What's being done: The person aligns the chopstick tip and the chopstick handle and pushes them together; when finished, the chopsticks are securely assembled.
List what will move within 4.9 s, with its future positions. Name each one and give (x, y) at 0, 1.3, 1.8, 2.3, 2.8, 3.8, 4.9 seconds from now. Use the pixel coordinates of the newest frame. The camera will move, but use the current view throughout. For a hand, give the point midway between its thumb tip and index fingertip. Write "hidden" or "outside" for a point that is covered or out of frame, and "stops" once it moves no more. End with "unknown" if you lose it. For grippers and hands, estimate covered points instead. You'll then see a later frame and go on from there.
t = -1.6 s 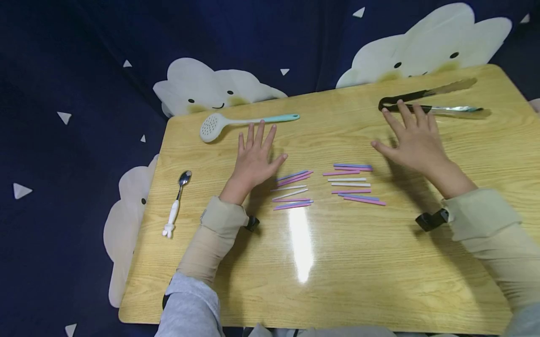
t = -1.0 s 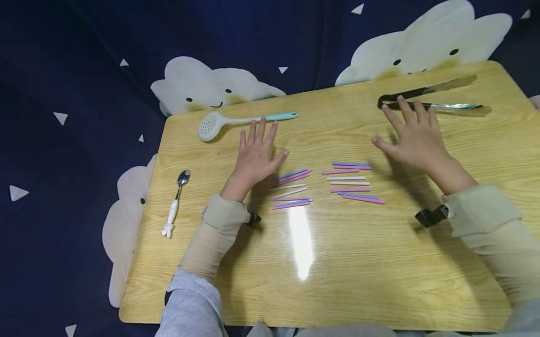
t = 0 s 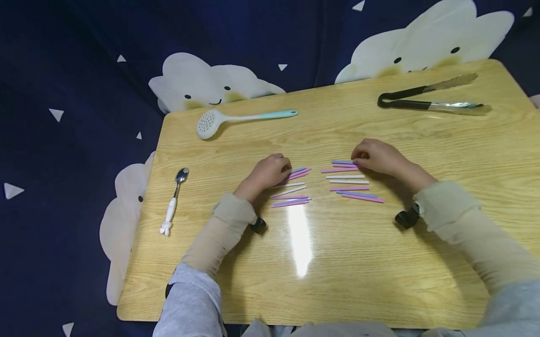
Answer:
blue chopstick tip: (295, 170) (295, 166) (298, 155) (303, 153) (310, 157) (313, 159) (316, 161)
blue chopstick handle: (348, 162) (352, 155) (352, 148) (354, 149) (350, 154) stops
left hand: (293, 171) (290, 166) (295, 156) (302, 154) (308, 158) (312, 161) (314, 163)
right hand: (356, 160) (358, 156) (357, 149) (355, 150) (351, 156) (351, 157) (351, 160)

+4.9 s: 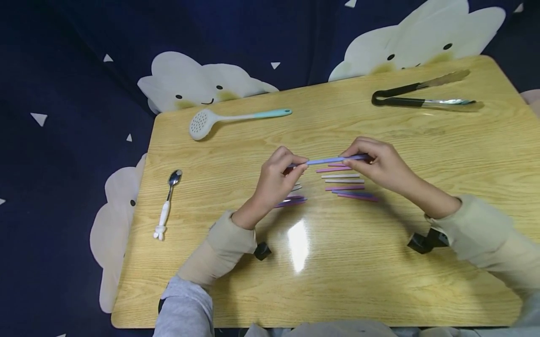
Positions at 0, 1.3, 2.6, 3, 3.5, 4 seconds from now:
blue chopstick tip: (310, 163) (380, 126) (404, 138) stops
blue chopstick handle: (346, 158) (401, 151) hidden (417, 163) (417, 163) hidden
pink chopstick tip: (293, 174) (293, 174) (293, 174) (293, 173) (295, 174) (293, 164)
pink chopstick handle: (343, 166) (343, 166) (343, 166) (347, 165) (348, 163) (355, 148)
left hand: (309, 164) (290, 165) (287, 178) (287, 179) (287, 178) (285, 164)
right hand: (346, 161) (408, 160) (374, 160) (358, 163) (359, 163) (364, 151)

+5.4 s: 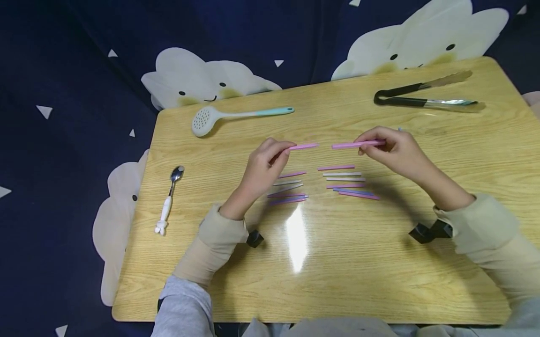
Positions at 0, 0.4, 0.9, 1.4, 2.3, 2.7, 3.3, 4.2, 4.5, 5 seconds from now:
pink chopstick tip: (300, 147) (305, 150) (308, 152) (309, 154) (311, 148) (310, 144) (349, 125) (422, 130) (417, 137) (416, 140)
pink chopstick handle: (358, 144) (358, 145) (354, 146) (354, 148) (354, 144) (355, 141) (400, 131) (439, 157) (434, 162) (432, 168)
left hand: (293, 149) (300, 152) (303, 154) (306, 156) (310, 150) (310, 146) (305, 140) (291, 153) (287, 155) (288, 163)
right hand: (362, 145) (358, 146) (355, 148) (354, 150) (356, 147) (357, 142) (407, 136) (446, 164) (440, 168) (432, 152)

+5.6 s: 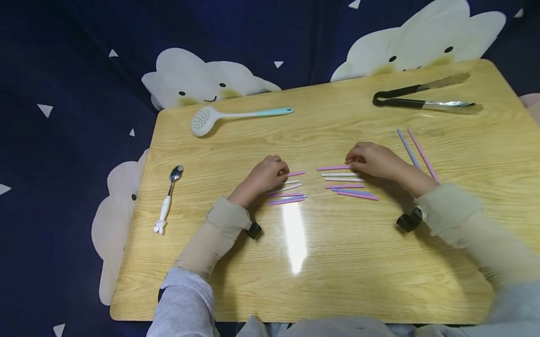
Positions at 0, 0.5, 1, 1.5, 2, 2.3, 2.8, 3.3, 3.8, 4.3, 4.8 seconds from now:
pink chopstick tip: (293, 174) (292, 174) (290, 163) (290, 151) (299, 152) (303, 151) (303, 151) (302, 151) (304, 151) (308, 154) (306, 156)
pink chopstick handle: (335, 168) (334, 169) (339, 157) (349, 147) (353, 144) (349, 144) (348, 145) (346, 144) (347, 144) (349, 147) (348, 149)
left hand: (290, 176) (288, 175) (285, 165) (287, 153) (296, 153) (298, 153) (299, 152) (299, 152) (302, 154) (307, 158) (306, 160)
right hand: (352, 164) (342, 167) (347, 157) (352, 147) (355, 145) (352, 147) (350, 147) (348, 147) (348, 147) (350, 150) (348, 153)

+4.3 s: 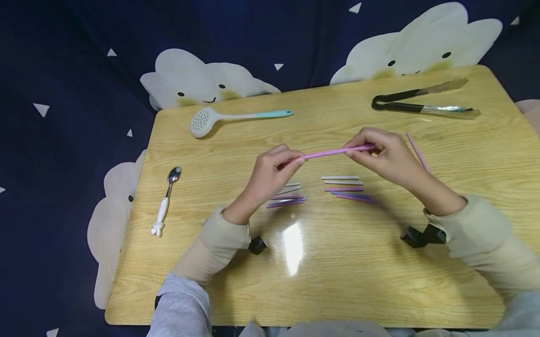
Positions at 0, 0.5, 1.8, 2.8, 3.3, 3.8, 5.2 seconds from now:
pink chopstick tip: (309, 156) (307, 158) (327, 128) (395, 143) stops
pink chopstick handle: (350, 150) (349, 152) (379, 137) (406, 165) (405, 169) hidden (412, 190)
white chopstick tip: (290, 184) (290, 184) (290, 184) (290, 184) (290, 184) (290, 184) (285, 173)
left hand: (307, 160) (307, 162) (290, 132) (278, 157) (280, 169) (284, 184) (281, 175)
right hand: (350, 153) (348, 155) (381, 140) (410, 173) (407, 177) (370, 168) (347, 172)

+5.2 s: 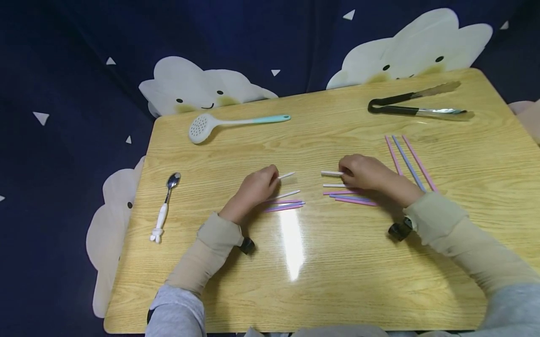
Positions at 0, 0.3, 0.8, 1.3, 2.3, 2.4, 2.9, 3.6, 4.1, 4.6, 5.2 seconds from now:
white chopstick tip: (283, 176) (280, 162) (280, 153) (284, 155) (300, 158) (300, 159) (302, 159) (305, 158) (308, 155) (310, 143) (393, 118)
white chopstick handle: (337, 173) (341, 162) (347, 150) (351, 151) (347, 151) (347, 151) (346, 152) (347, 151) (350, 149) (357, 138) (419, 142)
left hand: (279, 179) (276, 166) (277, 156) (283, 158) (299, 161) (299, 161) (301, 162) (304, 161) (306, 158) (303, 146) (291, 158)
right hand: (345, 174) (345, 163) (351, 152) (353, 152) (347, 153) (347, 153) (345, 154) (346, 154) (350, 151) (364, 141) (429, 151)

